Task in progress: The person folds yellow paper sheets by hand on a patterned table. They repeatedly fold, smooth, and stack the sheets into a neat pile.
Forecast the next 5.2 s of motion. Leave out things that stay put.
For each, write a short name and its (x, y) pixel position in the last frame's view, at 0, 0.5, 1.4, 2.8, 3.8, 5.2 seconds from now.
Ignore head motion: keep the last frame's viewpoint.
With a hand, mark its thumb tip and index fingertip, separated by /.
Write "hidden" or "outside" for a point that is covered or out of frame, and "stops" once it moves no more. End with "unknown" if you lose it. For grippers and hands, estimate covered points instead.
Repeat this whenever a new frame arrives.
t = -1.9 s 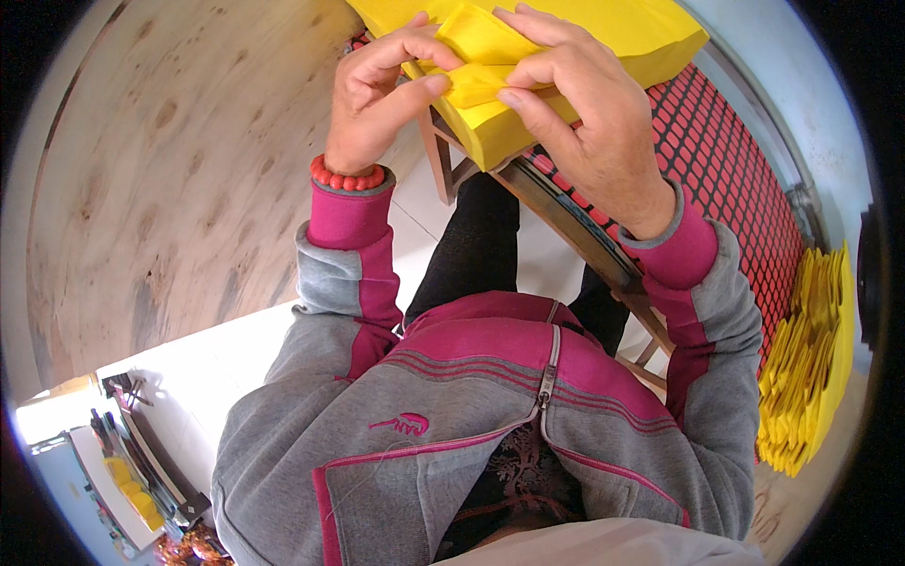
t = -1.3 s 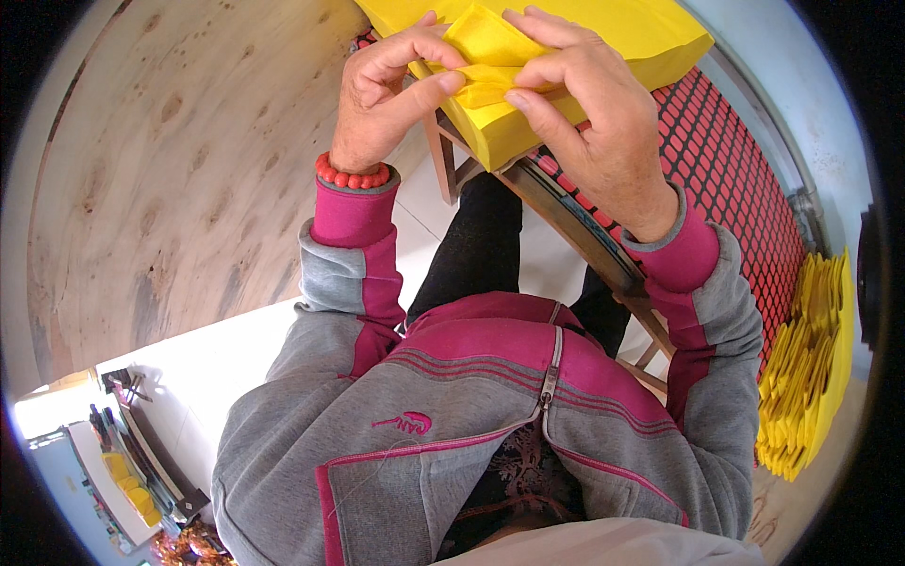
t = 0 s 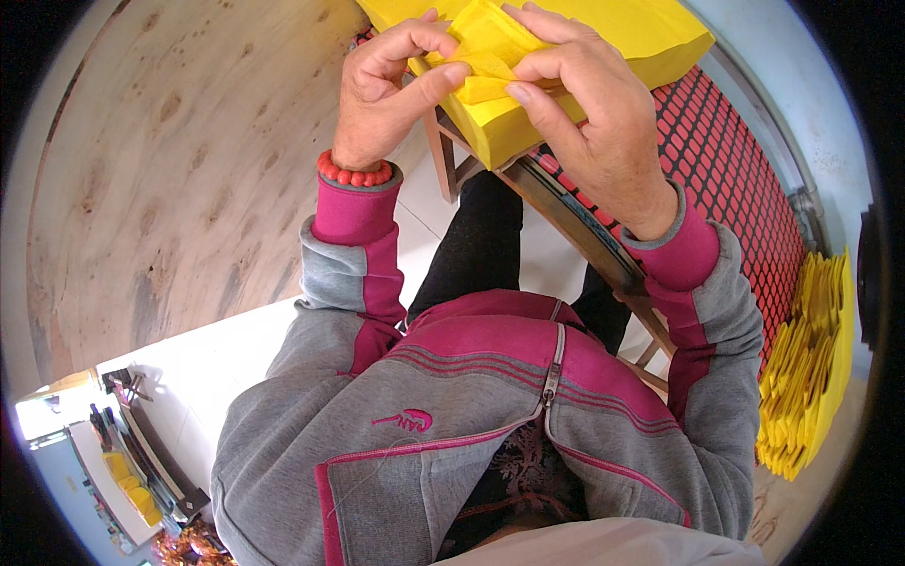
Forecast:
bunch of flat yellow sheets: (549, 18) (551, 18) (547, 17) (474, 70) (542, 16) (536, 22)
left hand: (436, 73)/(440, 55) (431, 51)/(422, 35) (424, 91)/(451, 68) (398, 44)/(414, 20) (432, 59)/(466, 56) (445, 57)/(444, 53)
right hand: (519, 86)/(534, 69) (525, 85)/(539, 71) (523, 94)/(539, 79) (595, 212)/(607, 199) (521, 118)/(511, 80) (516, 90)/(531, 74)

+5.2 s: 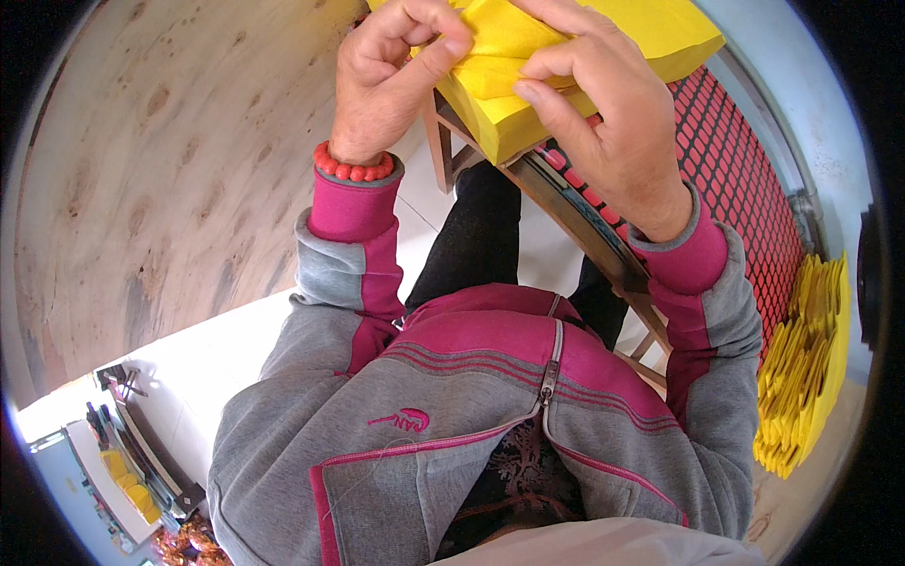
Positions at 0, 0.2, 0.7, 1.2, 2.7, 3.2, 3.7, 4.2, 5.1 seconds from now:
left hand: (452, 47)/(451, 43) (457, 73)/(461, 57) (453, 48)/(447, 39) (459, 74)/(459, 66) (441, 81)/(460, 62) (443, 86)/(459, 64) (458, 73)/(457, 67) (467, 69)/(458, 64) (449, 71)/(450, 62)

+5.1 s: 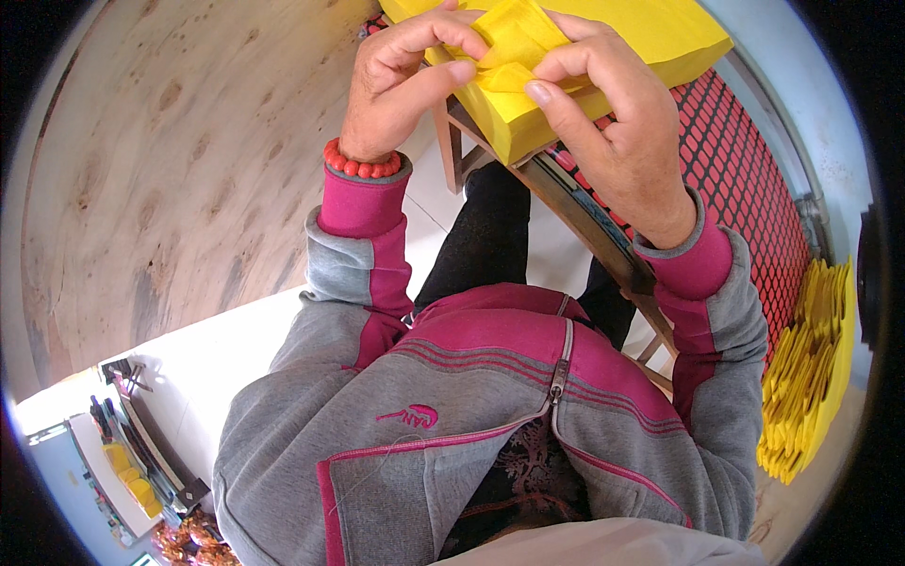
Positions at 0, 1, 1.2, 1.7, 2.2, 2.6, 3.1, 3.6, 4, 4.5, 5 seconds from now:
bunch of flat yellow sheets: (560, 14) (557, 16) (532, 60) (485, 60) (559, 20) (562, 6) (567, 9) stops
left hand: (461, 71)/(462, 62) (484, 73)/(478, 61) (460, 52)/(459, 39) (449, 26)/(447, 12) (472, 33)/(448, 26) (471, 57)/(493, 61) (463, 50)/(503, 50) (435, 54)/(478, 45) (445, 53)/(486, 47) (448, 54)/(489, 49) (455, 78)/(487, 51)
right hand: (540, 91)/(556, 75) (556, 99)/(582, 68) (586, 264)/(592, 247) (602, 221)/(613, 208) (607, 215)/(622, 203) (572, 299)/(579, 284) (548, 119)/(528, 89) (544, 112)/(535, 83) (533, 122)/(517, 94) (524, 107)/(535, 84) (533, 95)/(544, 80)

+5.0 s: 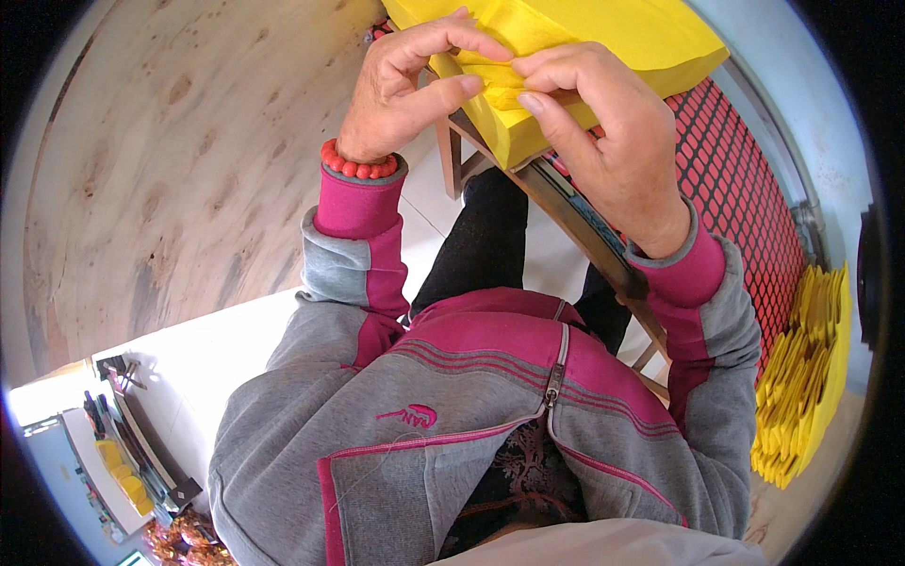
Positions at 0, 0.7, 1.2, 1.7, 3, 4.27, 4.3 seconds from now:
bunch of flat yellow sheets: (566, 23) (567, 21) (564, 16) (568, 8) (705, 186) (700, 222) (700, 222)
left hand: (454, 83)/(486, 57) (476, 84)/(481, 66) (488, 53)/(476, 45) (503, 64)/(501, 16) (717, 315)/(723, 307) (726, 232)/(741, 184) (728, 231)/(741, 185)
right hand: (529, 99)/(539, 85) (540, 94)/(544, 57) (581, 74)/(600, 28) (572, 65)/(574, 50) (750, 210)/(742, 197) (770, 221)/(764, 234) (771, 216)/(766, 229)

